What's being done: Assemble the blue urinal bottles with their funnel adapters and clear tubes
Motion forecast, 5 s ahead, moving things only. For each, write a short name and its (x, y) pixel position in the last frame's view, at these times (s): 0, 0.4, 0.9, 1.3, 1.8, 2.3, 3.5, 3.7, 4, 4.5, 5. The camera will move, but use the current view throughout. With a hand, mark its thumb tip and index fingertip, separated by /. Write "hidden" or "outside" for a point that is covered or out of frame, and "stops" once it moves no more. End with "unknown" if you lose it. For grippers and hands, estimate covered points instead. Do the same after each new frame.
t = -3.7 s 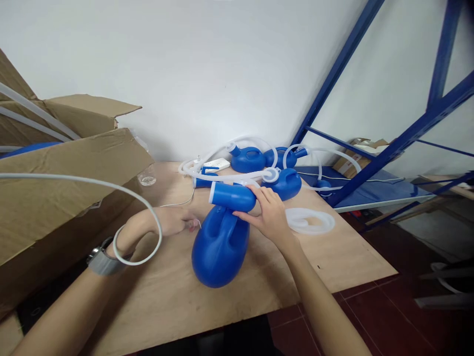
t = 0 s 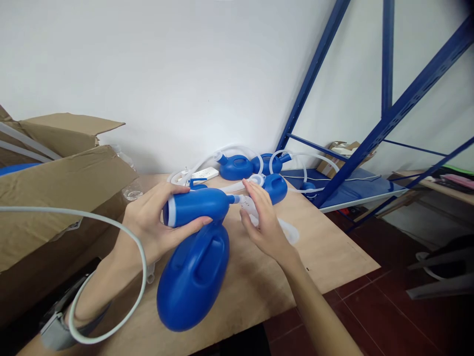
blue funnel adapter: (199, 208) (201, 211) (207, 214) (207, 216) (187, 203) (205, 260) (214, 294) (212, 295) (204, 302) (198, 298) (196, 289)
coiled clear tube: (281, 228) (282, 229) (288, 229) (287, 228) (292, 222) (269, 219) (271, 213) (270, 215) (264, 223) (268, 256) (262, 250)
white plastic ring: (171, 211) (171, 212) (176, 219) (177, 221) (144, 209) (190, 219) (215, 242) (215, 245) (211, 248) (207, 246) (205, 240)
left hand: (207, 217)/(189, 193) (206, 226)/(195, 196) (209, 231)/(197, 201) (215, 225)/(195, 201) (189, 212)/(165, 185) (211, 230)/(208, 219) (230, 255)/(225, 253) (229, 258)/(226, 255) (223, 264)/(222, 260) (222, 263)/(217, 258) (218, 256)/(214, 251)
right hand: (241, 208)/(237, 184) (227, 215)/(217, 195) (225, 216)/(221, 203) (226, 212)/(242, 219) (234, 203)/(251, 203) (256, 191)/(262, 167) (199, 202)/(199, 204) (215, 171)/(212, 180) (239, 153)/(236, 163) (232, 185)/(231, 194) (219, 194)/(224, 200)

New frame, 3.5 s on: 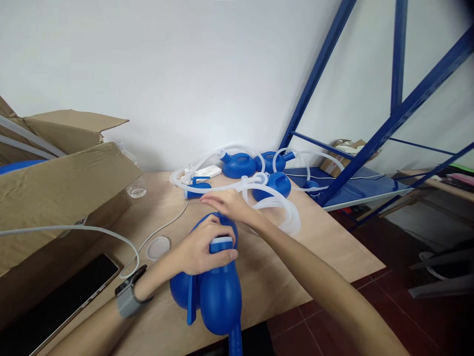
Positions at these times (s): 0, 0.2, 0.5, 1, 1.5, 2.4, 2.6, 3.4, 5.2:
blue urinal bottle: (194, 265) (194, 265) (194, 265) (194, 265) (194, 265) (194, 265) (194, 265) (194, 265) (198, 249)
blue funnel adapter: (220, 292) (219, 293) (211, 300) (205, 296) (202, 287) (199, 292) (202, 289) (252, 255) hidden
coiled clear tube: (276, 212) (275, 214) (269, 222) (273, 255) (267, 248) (267, 234) (268, 234) (279, 231) (279, 231)
white plastic ring: (221, 240) (221, 243) (217, 246) (213, 244) (210, 238) (210, 243) (210, 239) (234, 240) hidden
left hand: (236, 254)/(230, 251) (235, 256)/(231, 253) (230, 262)/(227, 258) (229, 261)/(222, 256) (224, 254)/(220, 249) (221, 261)/(220, 256) (224, 255)/(221, 250) (250, 255)/(224, 259) (196, 214)/(195, 214)
right hand: (203, 200)/(203, 202) (220, 169)/(216, 178) (244, 151)/(241, 161) (236, 183)/(234, 192) (223, 192)/(228, 198) (218, 188)/(227, 201) (232, 187)/(235, 193) (244, 271)/(240, 228) (227, 202)/(228, 194)

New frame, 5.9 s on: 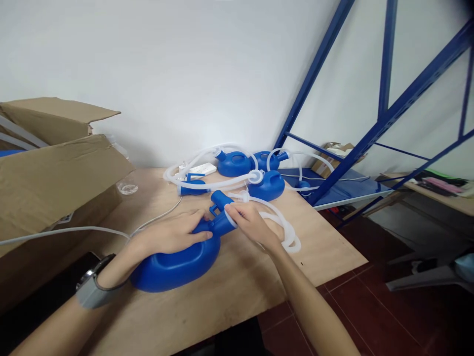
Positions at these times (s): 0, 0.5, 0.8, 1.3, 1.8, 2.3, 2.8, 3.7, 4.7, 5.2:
left hand: (209, 234)/(212, 222) (214, 234)/(216, 221) (213, 237)/(216, 222) (213, 240)/(215, 223) (212, 240)/(217, 224) (213, 242)/(217, 225) (211, 244)/(217, 227) (210, 246)/(218, 229) stops
right hand: (226, 204)/(239, 220) (237, 226)/(241, 227) (243, 232)/(242, 228) (246, 235)/(244, 230) (242, 234)/(243, 233) (245, 236)/(242, 234) (236, 233)/(234, 232) (235, 232)/(238, 233) (239, 241)/(239, 238) (236, 243)/(236, 235)

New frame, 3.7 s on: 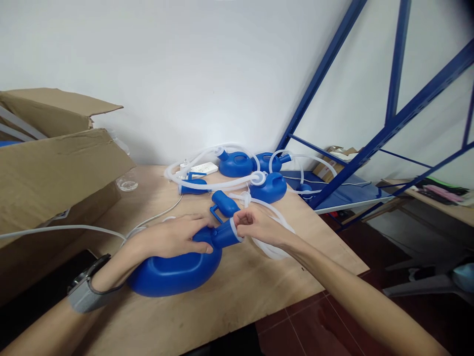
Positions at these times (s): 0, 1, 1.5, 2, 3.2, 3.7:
left hand: (210, 248)/(218, 231) (211, 250)/(220, 231) (211, 250)/(220, 230) (211, 250)/(219, 231) (210, 254)/(217, 234) (211, 255)/(219, 241)
right hand: (237, 234)/(239, 235) (240, 243)/(241, 241) (238, 246)/(237, 237) (249, 243)/(236, 241) (247, 252)/(250, 249) (245, 253)/(249, 249)

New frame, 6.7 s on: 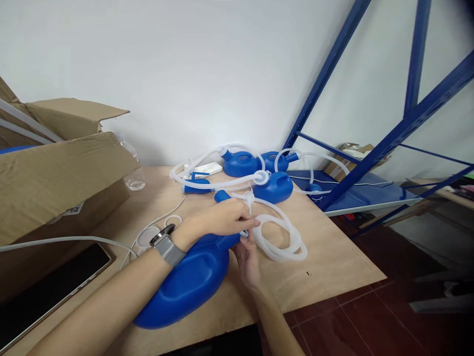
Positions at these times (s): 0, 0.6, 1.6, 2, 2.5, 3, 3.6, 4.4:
blue urinal bottle: (187, 278) (187, 282) (179, 258) (181, 257) (183, 260) stops
left hand: (260, 222)/(248, 237) (262, 218)/(253, 232) (223, 242)/(216, 224) (225, 244)/(218, 225) (224, 247)/(217, 229) (225, 247)/(219, 234) stops
right hand: (239, 234)/(236, 213) (246, 225)/(237, 216) (235, 216)/(237, 230) (235, 217)/(232, 219) (233, 208)/(234, 219) (235, 208)/(234, 222) (241, 221)/(241, 237) (235, 229)/(243, 241)

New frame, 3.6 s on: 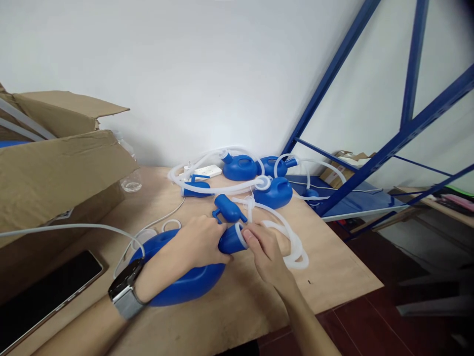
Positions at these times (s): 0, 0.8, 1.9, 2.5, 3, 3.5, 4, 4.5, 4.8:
blue urinal bottle: (183, 270) (183, 271) (184, 274) (187, 273) (210, 276) (219, 271) (216, 256) (220, 244) (219, 245)
left hand: (229, 257)/(221, 240) (227, 257)/(222, 240) (229, 255)/(218, 242) (229, 262)/(222, 242) (243, 321)/(256, 287) (186, 305)/(206, 294) (192, 317)/(198, 325) (182, 285)/(177, 306) (180, 285)/(176, 303)
right hand: (247, 228)/(246, 246) (240, 237)/(249, 250) (228, 250)/(251, 245) (256, 256)/(251, 247) unknown

